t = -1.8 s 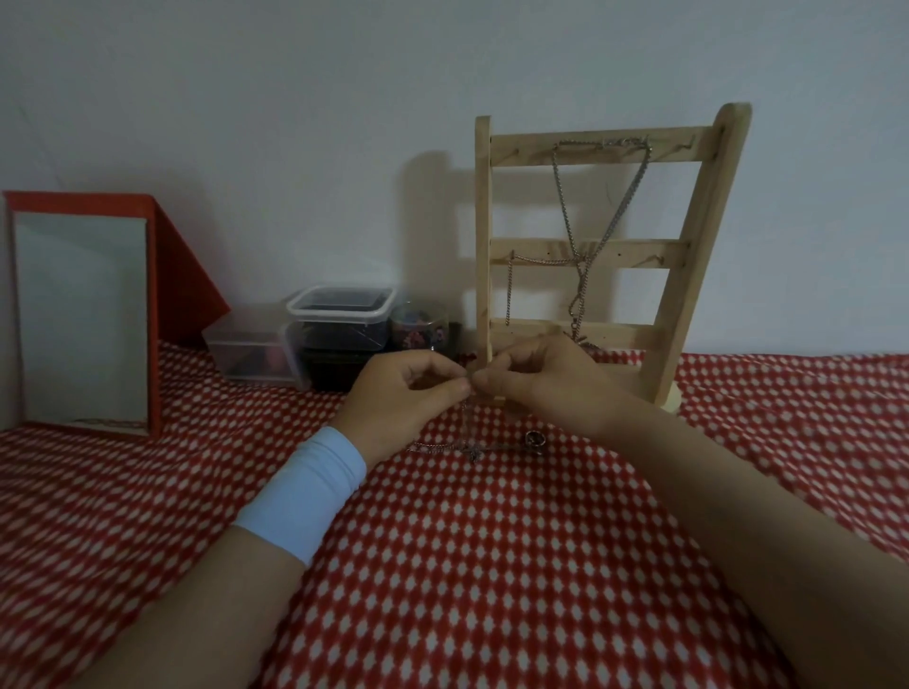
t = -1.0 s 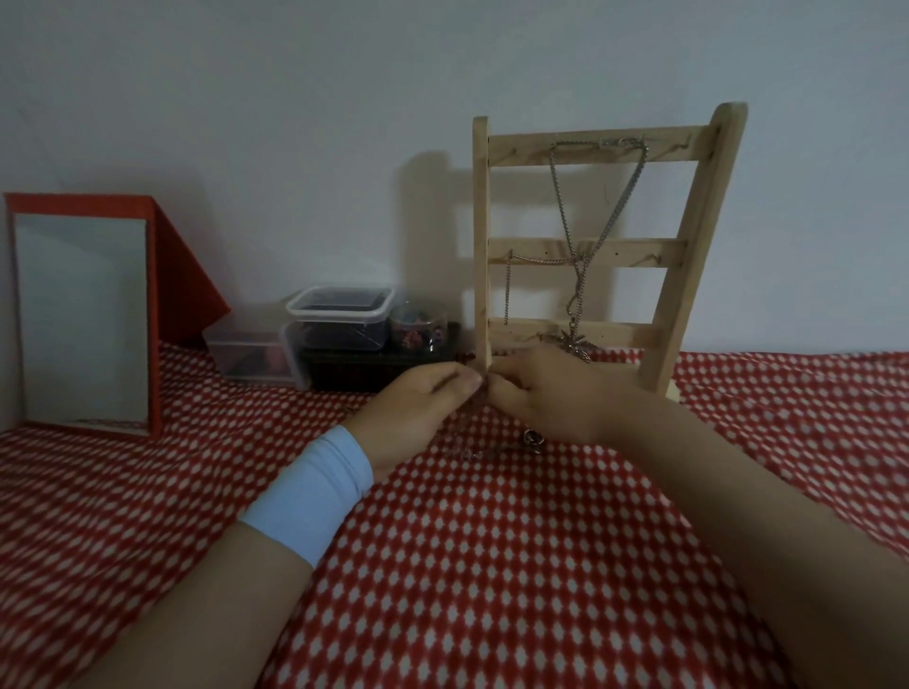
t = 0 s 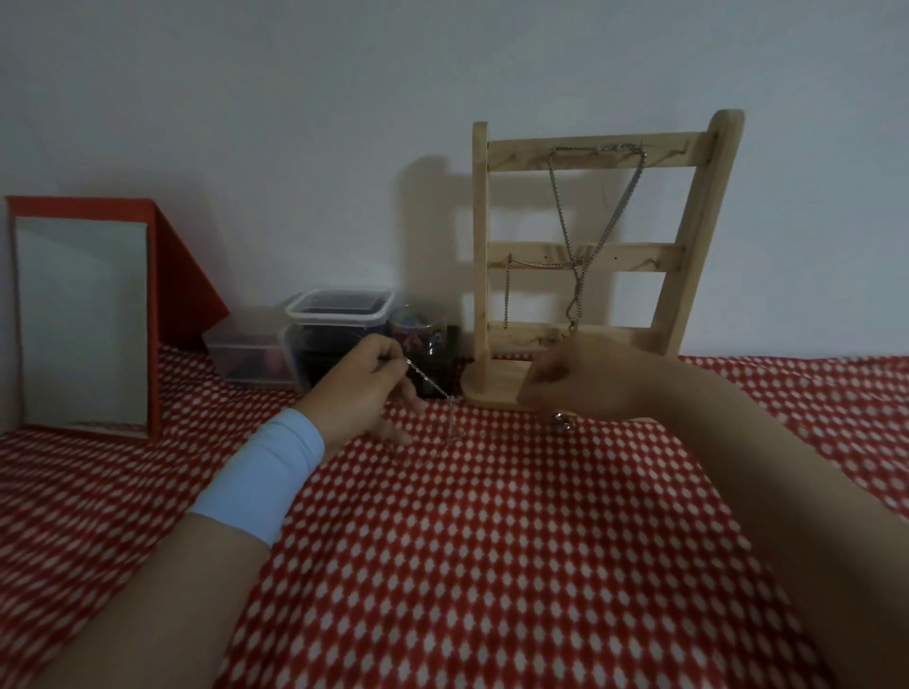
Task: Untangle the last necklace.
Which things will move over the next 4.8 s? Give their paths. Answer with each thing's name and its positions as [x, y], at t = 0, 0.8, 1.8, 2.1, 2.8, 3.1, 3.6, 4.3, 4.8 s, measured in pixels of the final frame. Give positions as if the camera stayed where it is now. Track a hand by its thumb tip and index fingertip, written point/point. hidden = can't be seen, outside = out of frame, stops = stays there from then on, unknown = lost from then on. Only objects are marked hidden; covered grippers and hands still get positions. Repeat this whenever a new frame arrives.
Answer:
silver necklace with ring pendant: [560, 422] hidden [586, 429] [526, 437] [370, 458] [383, 456] [401, 452] [495, 386] [519, 432]
short chain with pink charms: [452, 423] [448, 425] [433, 463] [443, 410] [450, 395] [447, 402] [443, 409] [424, 418] [440, 448]
left hand: [407, 357]/[415, 362] [382, 418]/[384, 425] [424, 463]/[430, 456] [428, 403]/[439, 409] [447, 386]/[451, 367] [456, 378]/[463, 377] [457, 382]/[467, 390] [412, 376]/[425, 395] [312, 347]/[318, 351]
right hand: [516, 395]/[520, 405] [497, 387]/[493, 406] [441, 455]/[439, 456] [457, 400]/[456, 425] [463, 386]/[458, 390] [467, 378]/[467, 385] [467, 380]/[472, 393] [533, 313]/[529, 333] [550, 305]/[535, 317]

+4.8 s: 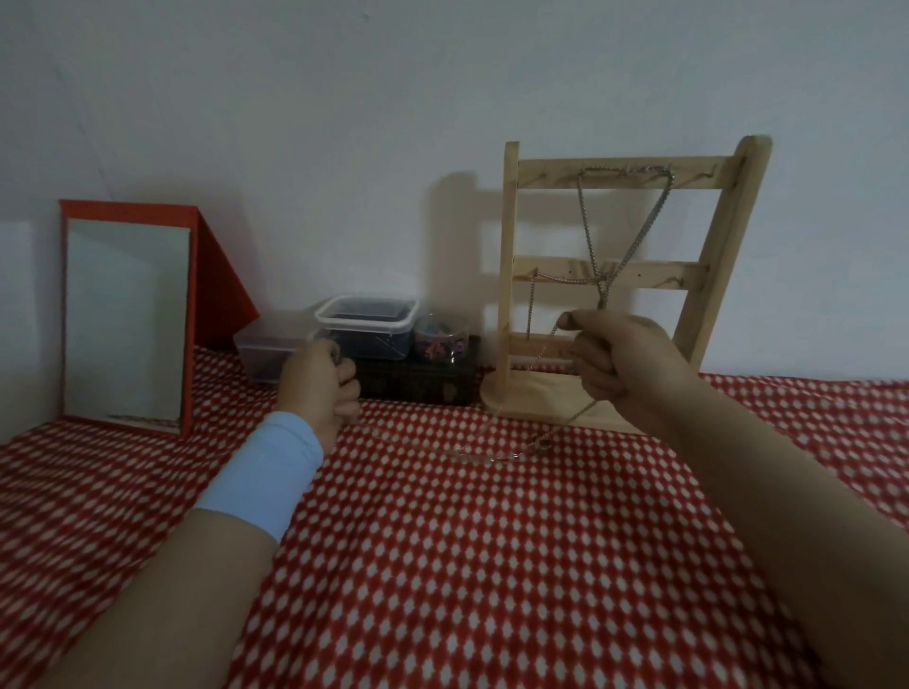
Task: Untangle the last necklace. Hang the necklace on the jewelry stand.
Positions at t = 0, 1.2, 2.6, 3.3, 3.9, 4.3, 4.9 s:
silver necklace with ring pendant: [540, 442] [509, 468] [463, 458] [498, 504] stops
short chain with pink charms: [462, 455] [660, 454] [601, 443] [618, 488] [730, 398] [838, 334] [846, 247]
left hand: [340, 351]/[347, 356] [508, 427]/[524, 410] [430, 427]/[416, 446] [571, 371]/[590, 398] [597, 359]/[587, 386] [635, 328]/[605, 353] [645, 258]/[615, 303]
right hand: [574, 319]/[559, 330] [582, 410]/[600, 433] [538, 369]/[542, 408] [586, 296]/[571, 329] [585, 361]/[560, 346] [678, 324]/[666, 340] [740, 267]/[747, 304]

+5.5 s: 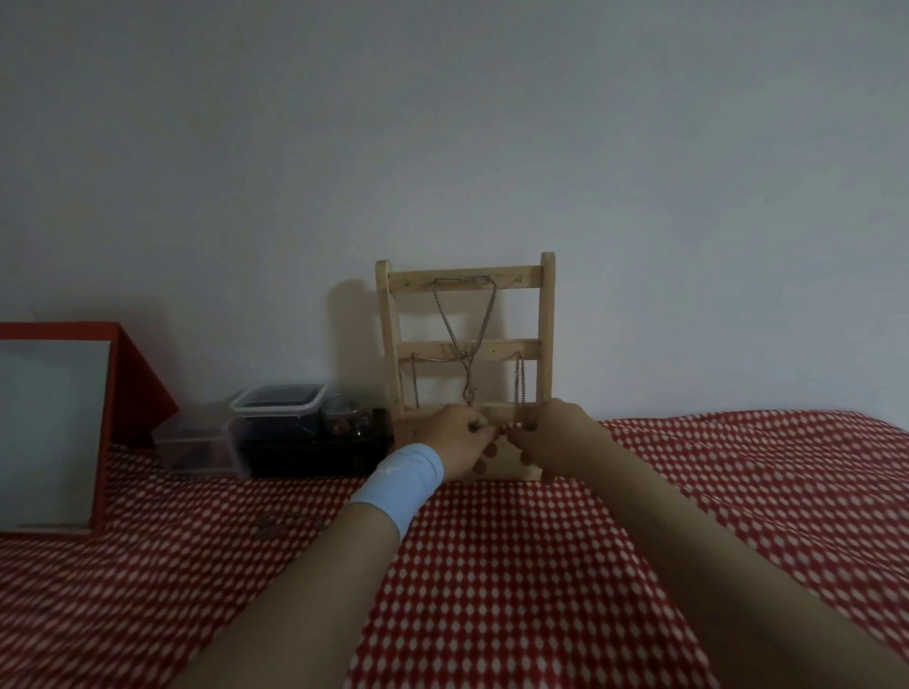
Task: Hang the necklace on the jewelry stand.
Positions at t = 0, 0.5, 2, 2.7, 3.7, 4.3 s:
silver necklace with ring pendant: [270, 527] [270, 527] [437, 519] [430, 512] [471, 460] [508, 362]
left hand: [490, 424]/[497, 444] [344, 485]/[357, 491] [399, 383]/[390, 412] [436, 337]/[437, 369] [492, 323]/[511, 335] [480, 321]/[489, 336]
right hand: [513, 429]/[517, 433] [384, 495]/[378, 495] [499, 418]/[489, 441] [475, 344]/[464, 367] [476, 330]/[497, 282] [545, 294]/[550, 312]

